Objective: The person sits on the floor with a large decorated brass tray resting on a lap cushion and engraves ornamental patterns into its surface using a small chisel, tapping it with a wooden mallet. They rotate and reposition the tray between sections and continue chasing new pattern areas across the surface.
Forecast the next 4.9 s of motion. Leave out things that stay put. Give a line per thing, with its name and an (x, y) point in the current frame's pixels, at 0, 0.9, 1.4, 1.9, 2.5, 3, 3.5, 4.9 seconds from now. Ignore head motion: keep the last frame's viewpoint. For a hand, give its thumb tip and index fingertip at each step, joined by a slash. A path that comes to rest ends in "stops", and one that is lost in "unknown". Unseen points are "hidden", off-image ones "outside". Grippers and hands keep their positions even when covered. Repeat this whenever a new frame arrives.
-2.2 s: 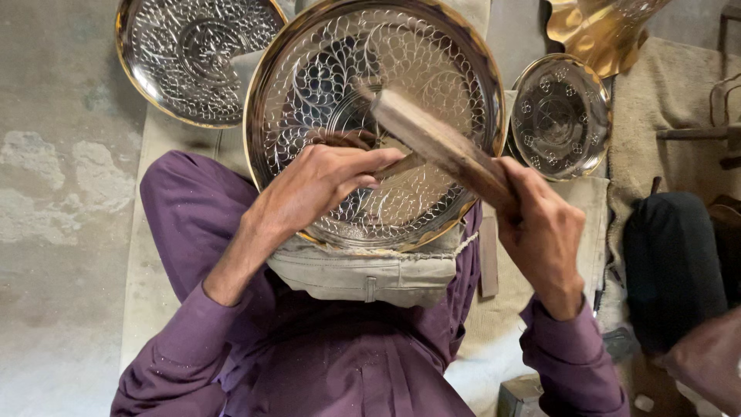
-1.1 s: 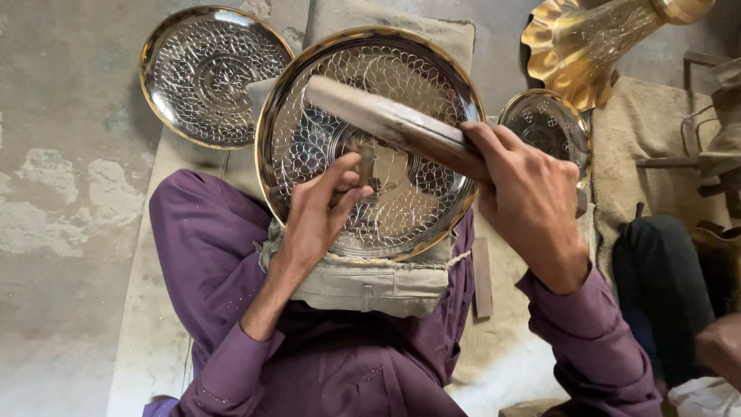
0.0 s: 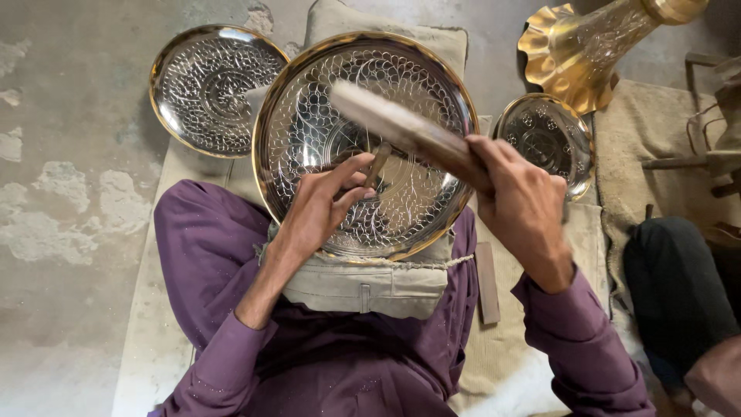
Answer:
flat wooden mallet stick: (419, 137) (368, 348) (366, 337) (393, 350) (496, 233) (463, 249) (465, 185) (459, 269)
small wooden-handled chisel: (375, 169) (207, 181) (228, 154) (383, 189) (395, 221) (397, 230) (382, 195) (394, 242)
left hand: (371, 191)/(379, 157) (227, 164)/(234, 155) (247, 159)/(253, 145) (372, 210)/(388, 174) (379, 231)/(411, 213) (373, 230)/(410, 220) (373, 213)/(386, 182) (374, 228)/(413, 232)
right hand: (481, 177)/(470, 141) (416, 362)/(407, 349) (400, 354)/(401, 340) (441, 365)/(426, 326) (457, 282)/(493, 251) (461, 277)/(485, 250) (489, 230)/(498, 185) (464, 291)/(482, 269)

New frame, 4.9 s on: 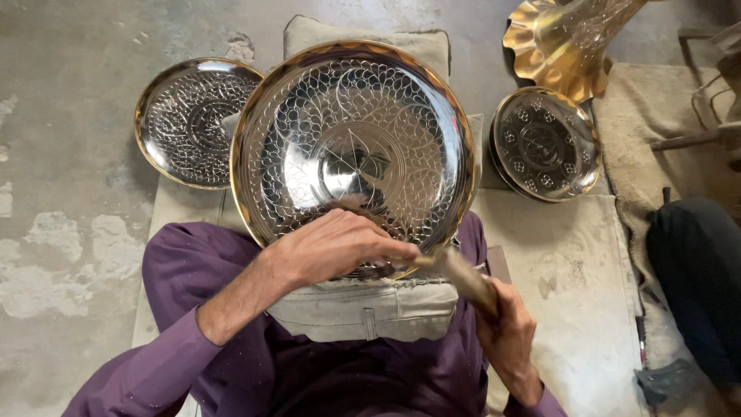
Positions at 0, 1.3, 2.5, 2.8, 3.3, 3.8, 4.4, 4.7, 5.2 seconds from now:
large engraved brass tray: (352, 160) (352, 160) (553, 124) (645, 182) (455, 114) (354, 169) stops
flat wooden mallet stick: (469, 281) (433, 355) (391, 365) stops
small wooden-handled chisel: (399, 257) (317, 173) (391, 156) (443, 161) (269, 177) (201, 201) (415, 43) outside (468, 128)
left hand: (377, 245)/(418, 245) (331, 197)/(334, 179) (403, 152)/(414, 115) (454, 153)/(470, 131) (293, 162)/(292, 131) (220, 195)/(213, 176) (449, 345)/(429, 277) (451, 360)/(444, 308) (262, 234)/(255, 227)
right hand: (480, 301)/(496, 277) (475, 369)/(456, 341) (612, 195)/(612, 189) (713, 223)/(705, 221) (559, 191)/(568, 185) (475, 207)/(489, 180) (423, 198)/(440, 174) outside (448, 132)/(447, 121)

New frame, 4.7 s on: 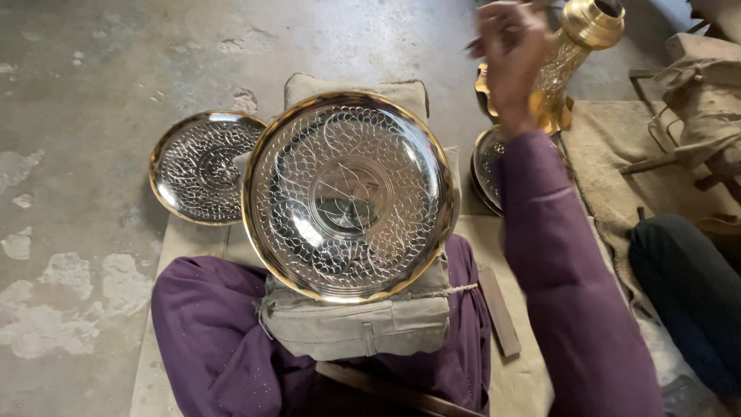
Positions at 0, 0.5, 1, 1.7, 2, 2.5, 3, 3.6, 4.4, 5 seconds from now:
small wooden-handled chisel: (496, 16) (448, 159) (405, 188) stops
left hand: (451, 377)/(440, 326) (266, 264)/(259, 259) (249, 211)/(249, 191) (252, 212)/(253, 194) (252, 213)/(254, 197) stops
right hand: (480, 3)/outside (431, 163)/(429, 154) (381, 210)/(374, 199) (379, 214)/(376, 205) stops

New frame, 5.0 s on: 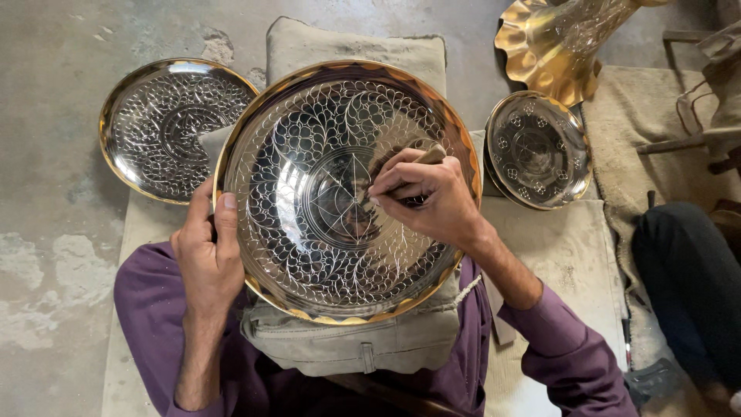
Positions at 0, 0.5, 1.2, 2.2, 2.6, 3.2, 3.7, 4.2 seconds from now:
small wooden-handled chisel: (406, 174) (409, 176) (411, 181) (425, 188) (427, 206) (425, 210) (427, 211) (428, 216)
left hand: (226, 196)/(226, 175) (226, 198)/(226, 177) (226, 199)/(226, 178) (226, 217)/(221, 194) (250, 245)/(235, 231) stops
right hand: (377, 198)/(374, 190) (380, 199)/(374, 193) (381, 206)/(378, 199) (387, 203)/(387, 192) (395, 213)/(393, 201) (391, 214)/(388, 202) (392, 214)/(392, 203) (390, 220)/(390, 211)

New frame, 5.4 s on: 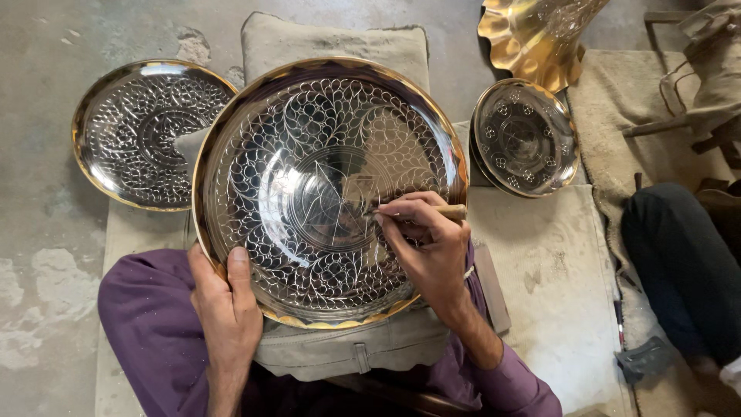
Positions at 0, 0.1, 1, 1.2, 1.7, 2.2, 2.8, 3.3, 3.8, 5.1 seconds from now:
small wooden-handled chisel: (418, 213) (417, 216) (419, 219) (417, 226) (417, 226) (400, 200) (404, 203) stops
left hand: (237, 251)/(222, 236) (235, 251)/(220, 235) (236, 250)/(221, 233) (237, 251)/(220, 233) (237, 250)/(222, 235) (252, 207)/(205, 181) stops
right hand: (382, 218)/(383, 208) (381, 222)/(379, 211) (384, 225)/(384, 215) (380, 231)/(379, 222) (383, 234)/(381, 225) (364, 206)/(365, 196) (367, 206)/(368, 196) stops

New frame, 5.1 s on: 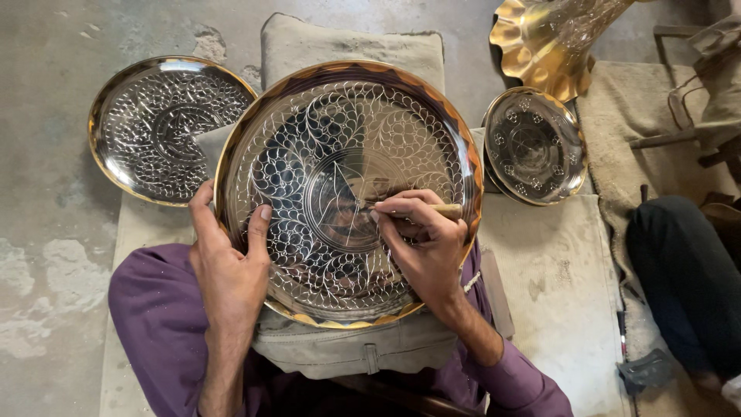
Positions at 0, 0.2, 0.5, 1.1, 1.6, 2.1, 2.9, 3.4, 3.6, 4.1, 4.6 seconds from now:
small wooden-handled chisel: (413, 210) (411, 215) (410, 216) (411, 214) (408, 204) (403, 201) (396, 189) stops
right hand: (378, 214)/(379, 203) (376, 222)/(374, 210) (376, 223)/(373, 213) (375, 223)/(373, 213) (375, 220)/(371, 210) (374, 221)/(368, 213) (370, 222)/(365, 213) (371, 225)/(365, 214) (372, 225)/(366, 219) (374, 225)/(367, 217) (381, 230)/(373, 226)

